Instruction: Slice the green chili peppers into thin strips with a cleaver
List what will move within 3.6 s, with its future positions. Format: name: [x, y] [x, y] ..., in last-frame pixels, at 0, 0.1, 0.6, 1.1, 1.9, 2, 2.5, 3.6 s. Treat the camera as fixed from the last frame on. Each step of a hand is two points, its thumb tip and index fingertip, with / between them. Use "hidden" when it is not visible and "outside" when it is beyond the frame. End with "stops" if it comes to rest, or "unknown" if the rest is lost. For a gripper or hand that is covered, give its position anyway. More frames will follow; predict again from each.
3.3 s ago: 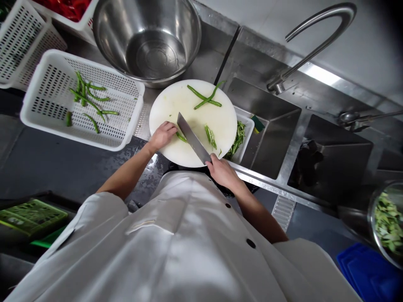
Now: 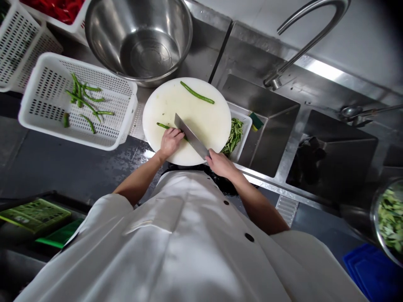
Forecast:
steel cleaver: [192, 138] [190, 137] [188, 134] [181, 132] [186, 147] [180, 140] [176, 139] [176, 140]
green chili pepper: [172, 130] [172, 131] [176, 134] [178, 138] [174, 142] [173, 142] [166, 138] [163, 134]
left hand: [181, 135]/[184, 137] [180, 135]/[184, 137] [171, 131]/[173, 131] [170, 134]/[174, 134] [171, 140]/[175, 141] [170, 140]/[175, 141] [164, 136]/[168, 137] [161, 131]/[166, 133]
right hand: [208, 158]/[209, 158] [207, 157]/[209, 156] [202, 153]/[204, 153] [196, 152]/[197, 150] [200, 168]/[202, 166] [197, 163]/[199, 161] [191, 158]/[193, 157] [191, 161]/[194, 161]

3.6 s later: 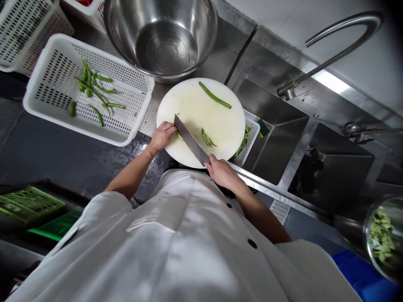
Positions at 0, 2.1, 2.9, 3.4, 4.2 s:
steel cleaver: [191, 141] hidden [212, 147] [198, 135] [192, 133]
long green chili pepper: [214, 97] [191, 138] [189, 136] stops
left hand: [174, 129]/[178, 132] [189, 139]/[193, 138] [190, 138]/[194, 139] [188, 136]/[191, 138] [179, 133]/[184, 135]

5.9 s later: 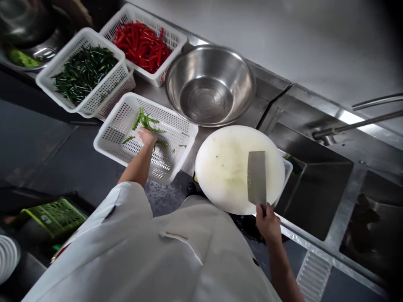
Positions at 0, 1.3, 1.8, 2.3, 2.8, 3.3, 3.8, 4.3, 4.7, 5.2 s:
steel cleaver: [257, 179] [247, 174] [248, 173] [245, 171] [256, 181] [279, 183] [277, 186] [268, 202] [258, 197] [246, 186]
bunch of green chili peppers: [146, 123] hidden [152, 143] [169, 143] [194, 142] [234, 150] [236, 153] stops
green chili pepper: hidden hidden hidden hidden hidden hidden [236, 170] [228, 174] [228, 173] [225, 172]
right hand: [259, 205]/[259, 209] [250, 200]/[250, 203] [251, 199]/[252, 198] [248, 197]/[248, 196] [263, 206]/[262, 208] [281, 213]/[275, 205] [283, 216]/[277, 210] [291, 238]/[286, 232] [275, 225]/[272, 219] [264, 213]/[260, 209]

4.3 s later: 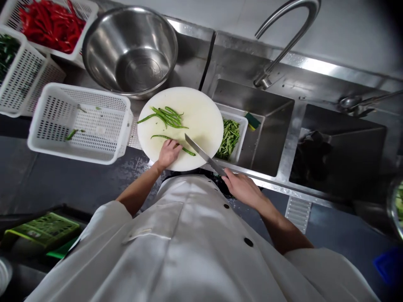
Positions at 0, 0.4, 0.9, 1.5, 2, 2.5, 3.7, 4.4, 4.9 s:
steel cleaver: [204, 154] [194, 152] [185, 145] [182, 151] [179, 152] [178, 149] hidden [190, 155] [188, 159]
green chili pepper: [173, 141] [171, 140] [168, 139] [171, 148] [166, 145] [170, 151] hidden hidden hidden
curved green chili pepper: [148, 117] [148, 117] [148, 117] [148, 117] [148, 117] [148, 117] [167, 133] [174, 150] [174, 151]
left hand: [178, 148]/[182, 147] [179, 147]/[182, 147] [175, 146]/[179, 147] [169, 149]/[173, 149] [164, 147]/[168, 147] [165, 148]/[169, 149] [158, 141]/[159, 142] [172, 150]/[177, 150] [171, 150]/[176, 151]
right hand: [223, 178]/[223, 175] [209, 170]/[210, 168] [201, 164]/[202, 163] [201, 171]/[202, 169] [194, 170]/[196, 168] [193, 171]/[196, 167] unknown

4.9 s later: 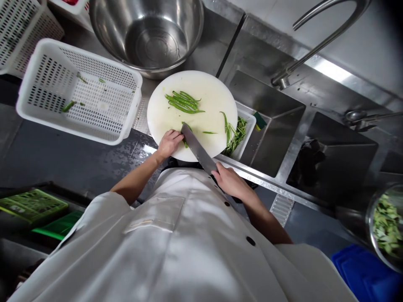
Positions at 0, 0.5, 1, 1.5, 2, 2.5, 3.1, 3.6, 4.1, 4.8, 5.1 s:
steel cleaver: [198, 149] [191, 147] [189, 141] [192, 146] [249, 132] [202, 145] [198, 133] [217, 140] [229, 141] [196, 142] [193, 140]
curved green chili pepper: [184, 139] [178, 140] [175, 138] hidden hidden hidden hidden hidden hidden hidden hidden
left hand: [180, 138]/[185, 140] [174, 139]/[179, 140] [173, 132]/[177, 135] [181, 109]/[182, 109] [184, 137]/[187, 137] [185, 135]/[187, 136] [183, 134]/[186, 136] [190, 109]/[185, 108] [181, 135]/[184, 136] stops
right hand: [210, 170]/[210, 169] [208, 171]/[209, 168] [204, 163]/[204, 162] [207, 167]/[207, 169] [247, 156]/[247, 159] [219, 168]/[218, 166] [212, 156]/[211, 156] [224, 160]/[224, 163] [237, 166]/[237, 168] [211, 168]/[212, 166] [208, 164]/[209, 162]

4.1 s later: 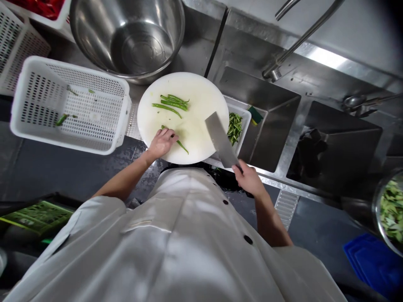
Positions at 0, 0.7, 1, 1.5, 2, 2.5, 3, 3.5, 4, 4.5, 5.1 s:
steel cleaver: [221, 141] [188, 145] [185, 144] [180, 137] [179, 141] [172, 132] [175, 140] [176, 143] [238, 129] [196, 150] [182, 144]
green chili pepper: [167, 108] [167, 108] [167, 108] [167, 108] [167, 108] [167, 108] [167, 108] [170, 109] [177, 135] [177, 145] [177, 145]
left hand: [173, 139]/[177, 139] [175, 139]/[179, 140] [174, 139]/[178, 140] [169, 135]/[173, 136] [164, 132]/[169, 134] [164, 135]/[169, 137] [165, 138]/[169, 139] [161, 108]/[164, 109] [168, 132]/[173, 133] [172, 144]/[177, 144] [173, 144]/[177, 144]
right hand: [232, 166]/[232, 167] [205, 170]/[206, 168] [201, 166]/[203, 164] [194, 159]/[195, 158] [193, 161]/[195, 159] [188, 154]/[190, 153] [189, 160]/[192, 158] [191, 164]/[192, 165] [238, 154]/[238, 156] [215, 173]/[216, 169] [203, 166]/[205, 164]

